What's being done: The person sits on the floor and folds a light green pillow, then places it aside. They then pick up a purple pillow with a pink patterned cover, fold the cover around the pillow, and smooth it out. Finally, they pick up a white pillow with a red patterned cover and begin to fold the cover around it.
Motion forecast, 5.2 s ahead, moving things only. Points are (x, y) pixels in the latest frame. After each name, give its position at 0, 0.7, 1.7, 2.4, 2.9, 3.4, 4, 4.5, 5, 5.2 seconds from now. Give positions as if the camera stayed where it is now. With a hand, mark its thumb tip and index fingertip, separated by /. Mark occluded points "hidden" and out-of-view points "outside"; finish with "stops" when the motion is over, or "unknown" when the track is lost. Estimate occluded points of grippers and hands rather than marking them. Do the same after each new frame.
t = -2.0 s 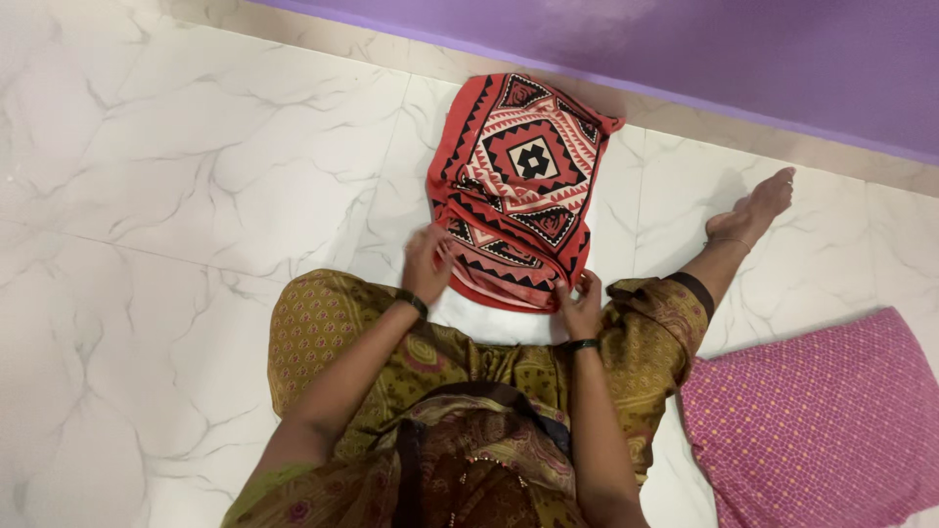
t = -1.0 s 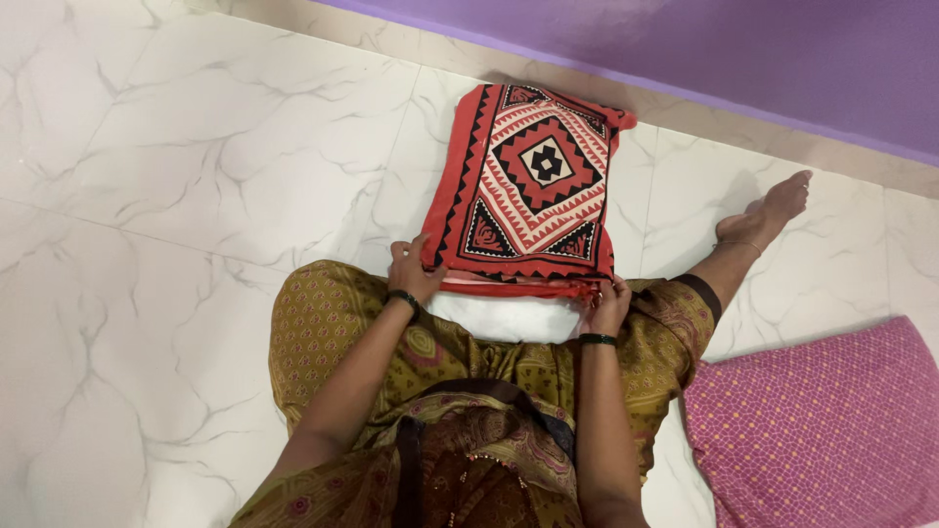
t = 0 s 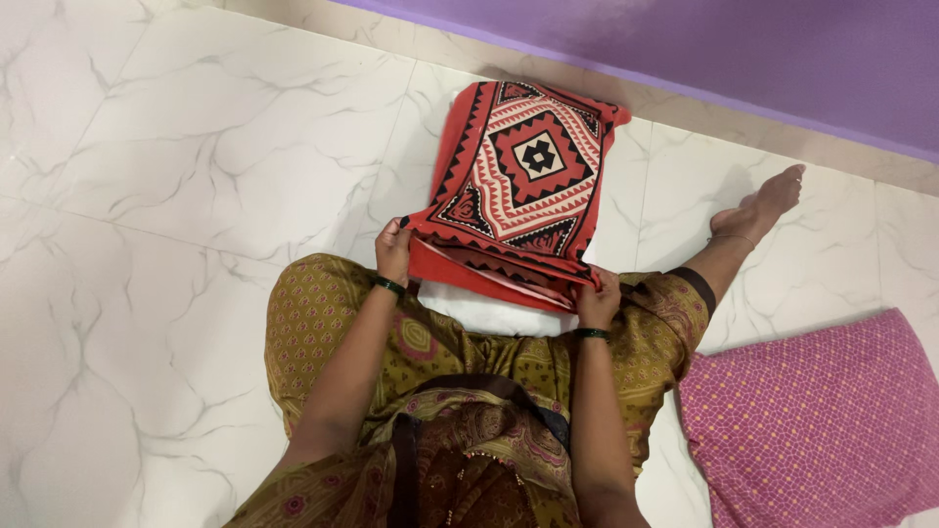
red patterned pillow cover: (521, 194) (490, 201) (520, 239) (519, 285) (547, 221) (520, 227) (509, 242) (516, 259) (519, 272) (501, 272)
left hand: (411, 226)/(415, 227) (366, 232)/(367, 219) (428, 301)/(431, 289) (420, 311)/(425, 292) (453, 204)/(442, 179) (438, 248)/(428, 223) (412, 227)/(426, 231) (429, 252)/(431, 244) (438, 274)/(432, 255) (424, 227)/(427, 227)
right hand: (594, 275)/(604, 262) (562, 296)/(557, 277) (631, 303)/(615, 287) (609, 349)/(597, 341) (665, 249)/(665, 236) (587, 295)/(592, 277) (548, 323)/(550, 322) (583, 313)/(577, 299) (605, 300)/(596, 292) (564, 322)/(562, 300)

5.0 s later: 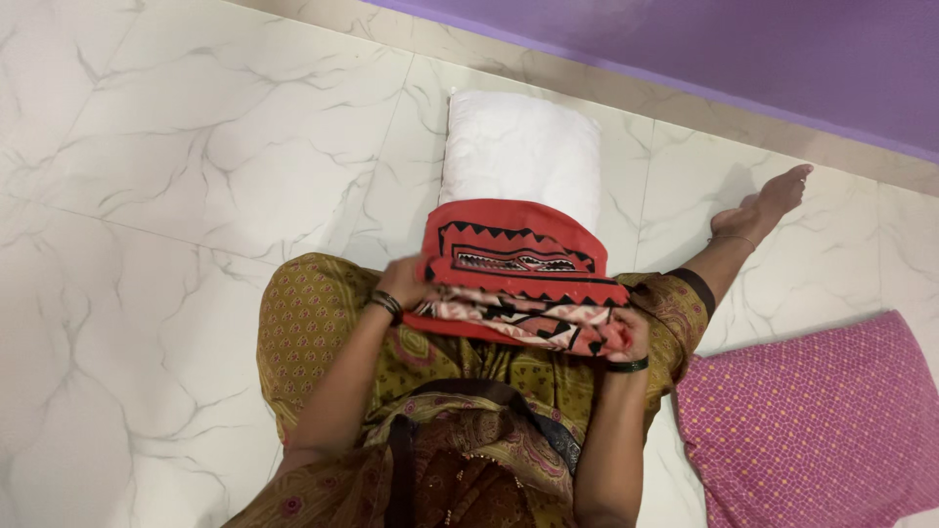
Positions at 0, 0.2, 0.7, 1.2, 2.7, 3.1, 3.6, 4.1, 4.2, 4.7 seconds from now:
red patterned pillow cover: (516, 276) (499, 276) (552, 203) (514, 214) (534, 62) (491, 131) (490, 126) (508, 121) (506, 128) (502, 142)
white pillow: (519, 176) (519, 176) (519, 176) (519, 176) (519, 176) (519, 176) (491, 273) (488, 271) (489, 277) (480, 276)
left hand: (435, 278)/(430, 258) (422, 231)/(425, 230) (452, 191)/(440, 170) (440, 235)/(428, 214) (440, 99)/(442, 63) (420, 167)/(441, 143) (455, 161)/(453, 145) (461, 138)/(451, 114) (467, 150)/(455, 133) (447, 140)/(446, 124)
right hand: (603, 305)/(594, 296) (561, 326)/(560, 305) (665, 257)/(668, 238) (588, 272)/(590, 249) (622, 111)/(632, 89) (573, 184)/(560, 163) (568, 174)/(567, 163) (575, 172)/(568, 173) (576, 173)/(572, 171) (576, 182)/(575, 170)

